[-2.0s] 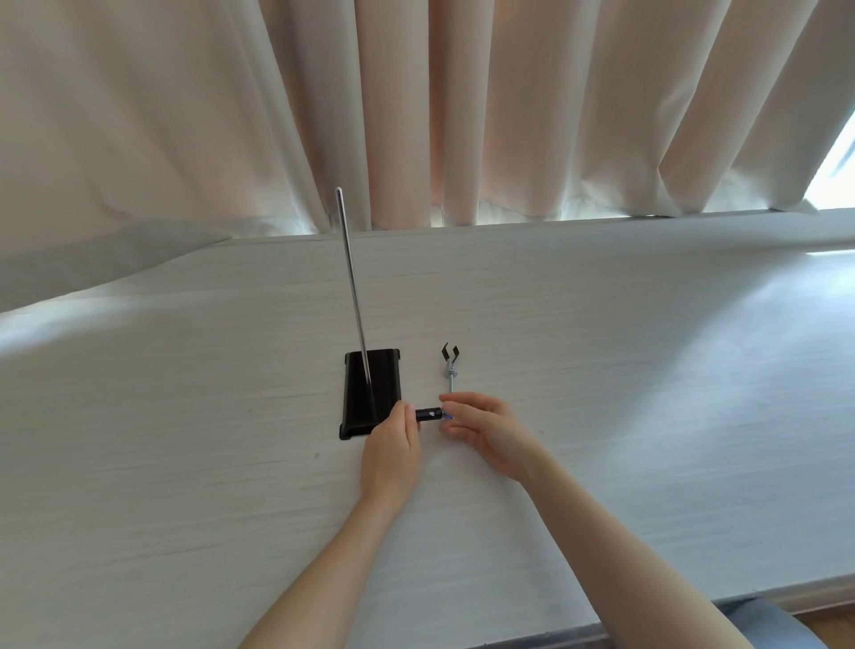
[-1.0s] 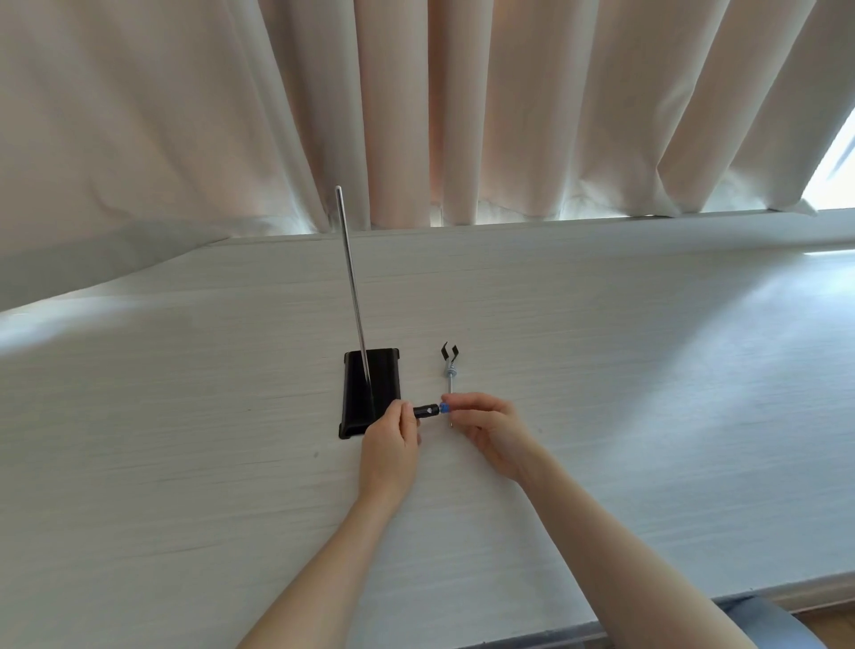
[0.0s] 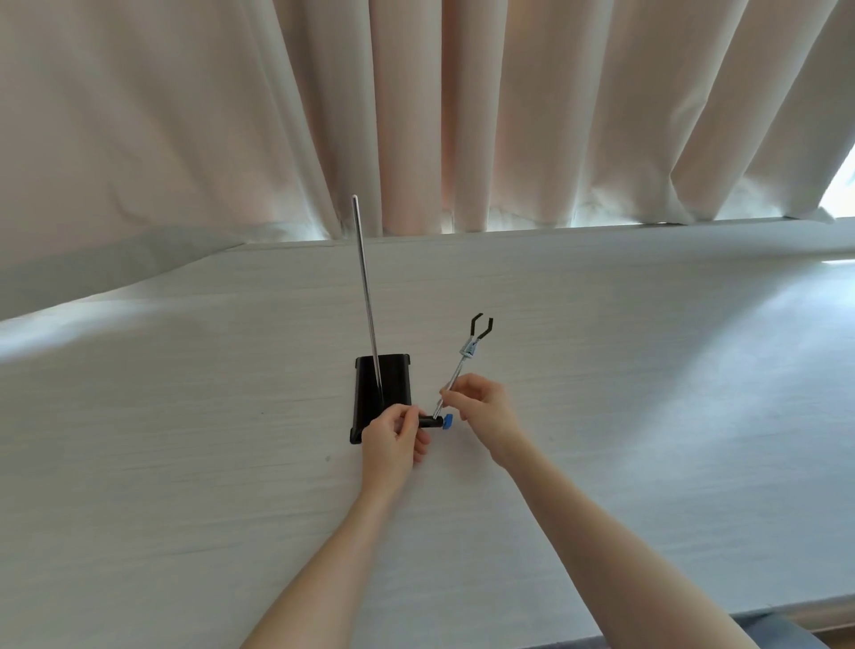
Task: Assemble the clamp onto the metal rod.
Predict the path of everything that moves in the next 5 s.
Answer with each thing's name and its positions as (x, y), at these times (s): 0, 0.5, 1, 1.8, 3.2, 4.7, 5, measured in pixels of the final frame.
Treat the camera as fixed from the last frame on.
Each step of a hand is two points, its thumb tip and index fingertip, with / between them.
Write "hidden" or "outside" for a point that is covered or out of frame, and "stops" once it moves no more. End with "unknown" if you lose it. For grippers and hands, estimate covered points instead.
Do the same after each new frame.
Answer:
black boss head with blue screws: (427, 422) (424, 422) (440, 431) (435, 422) (437, 427) (443, 421) (450, 420)
metal clamp with black prongs: (465, 355) (437, 366) (454, 376) (437, 369) (425, 375) (465, 377) (470, 378)
left hand: (412, 409)/(426, 421) (409, 407)/(426, 420) (453, 443)/(440, 428) (444, 436)/(438, 415) (447, 439)/(442, 419) (441, 427)/(441, 418) (442, 415)/(443, 420)
right hand: (443, 392)/(444, 396) (430, 414)/(432, 416) (442, 423)/(445, 428) (450, 409)/(451, 431) (451, 411)/(464, 426) (449, 428)/(445, 423) (455, 423)/(455, 419)

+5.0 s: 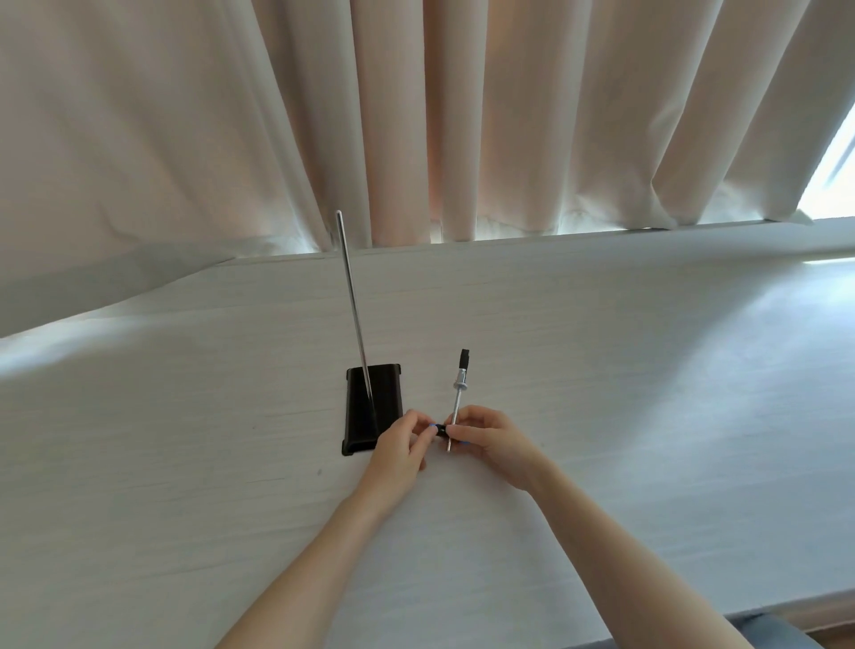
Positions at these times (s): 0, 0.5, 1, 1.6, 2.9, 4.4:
left hand: (433, 425)/(434, 429) (444, 425)/(438, 429) (437, 419)/(433, 455) (436, 431)/(436, 413) (432, 431)/(438, 442) (424, 429)/(428, 447)
right hand: (446, 433)/(446, 428) (453, 445)/(452, 419) (443, 455)/(450, 427) (447, 440)/(442, 410) (451, 437)/(445, 415) (446, 446)/(440, 421)

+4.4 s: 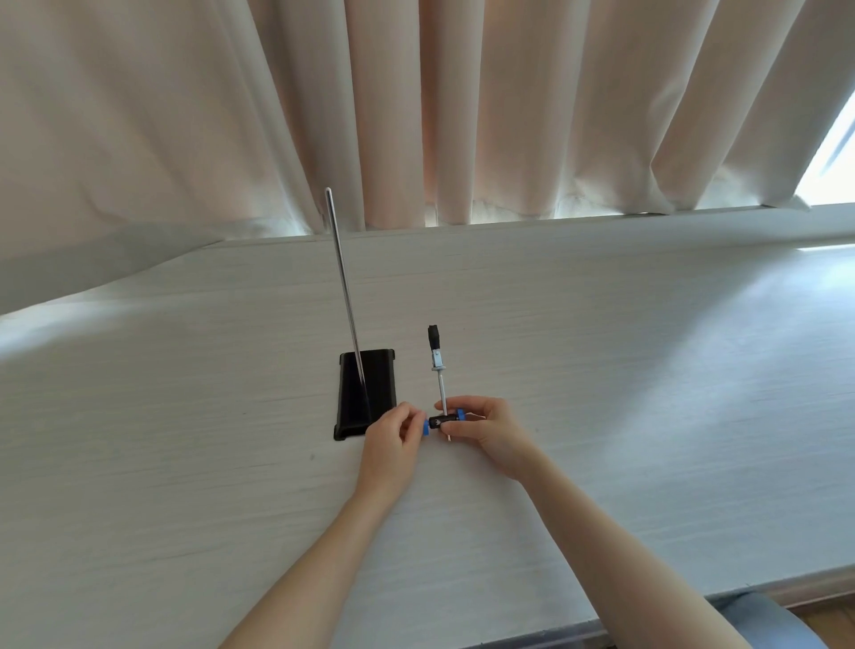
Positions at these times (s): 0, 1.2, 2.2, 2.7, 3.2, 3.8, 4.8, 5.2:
black boss head with blue screws: (442, 420) (444, 416) (445, 415) (402, 289) (330, 175) (338, 263) (347, 302) (348, 306)
metal clamp with black prongs: (438, 368) (445, 365) (445, 365) (400, 222) (331, 125) (343, 229) (350, 265) (352, 268)
left hand: (419, 415)/(422, 432) (423, 416)/(424, 397) (425, 420)/(432, 413) (381, 288)/(389, 281) (307, 164)/(322, 171) (325, 254)/(336, 258) (327, 308)/(327, 274) (324, 289)/(331, 310)
right hand: (440, 431)/(434, 406) (442, 427)/(438, 404) (442, 429)/(437, 405) (401, 303)/(392, 278) (338, 179)/(345, 160) (347, 264)/(346, 253) (351, 305)/(350, 297) (354, 308)/(351, 299)

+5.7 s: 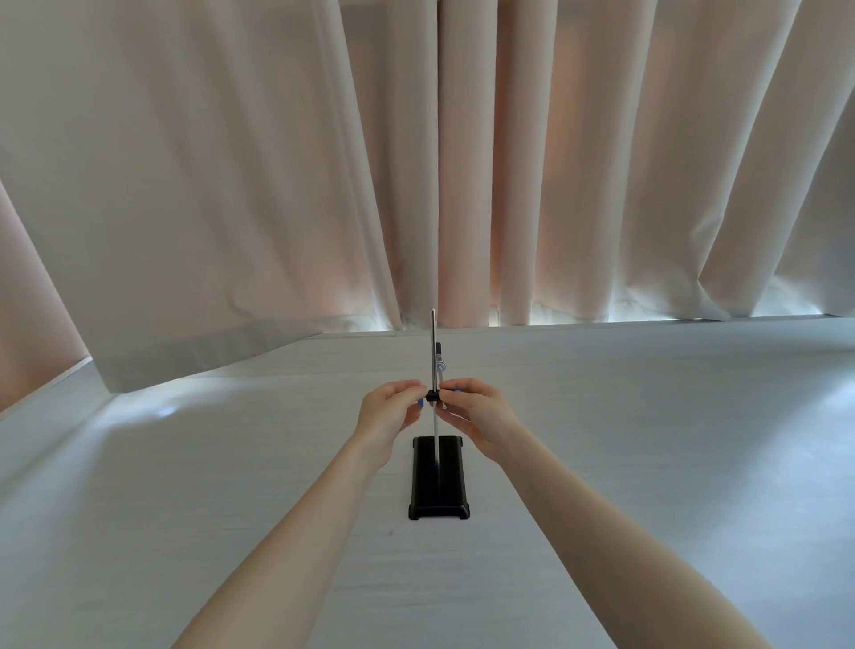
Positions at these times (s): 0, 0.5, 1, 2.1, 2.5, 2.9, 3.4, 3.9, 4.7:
black boss head with blue screws: (434, 395) (434, 395) (433, 395) (439, 395) (440, 395) (438, 396) (424, 402) (407, 395) (402, 394)
metal clamp with black prongs: (441, 367) (441, 366) (440, 366) (443, 366) (443, 366) (442, 367) (457, 384) (451, 390) (450, 392)
left hand: (425, 391)/(423, 384) (423, 383)/(422, 389) (426, 393)/(422, 405) (422, 392)/(425, 406) (423, 392)/(427, 403) (460, 392)/(444, 390) (420, 384)/(426, 397) (403, 374)/(413, 373) (395, 481)/(407, 473)
right hand: (439, 397)/(438, 390) (439, 396)/(439, 389) (439, 396)/(439, 389) (455, 395)/(468, 404) (455, 397)/(471, 402) (438, 442)/(428, 445) (447, 422)/(442, 407) (479, 380)/(471, 378) (466, 472)/(453, 462)

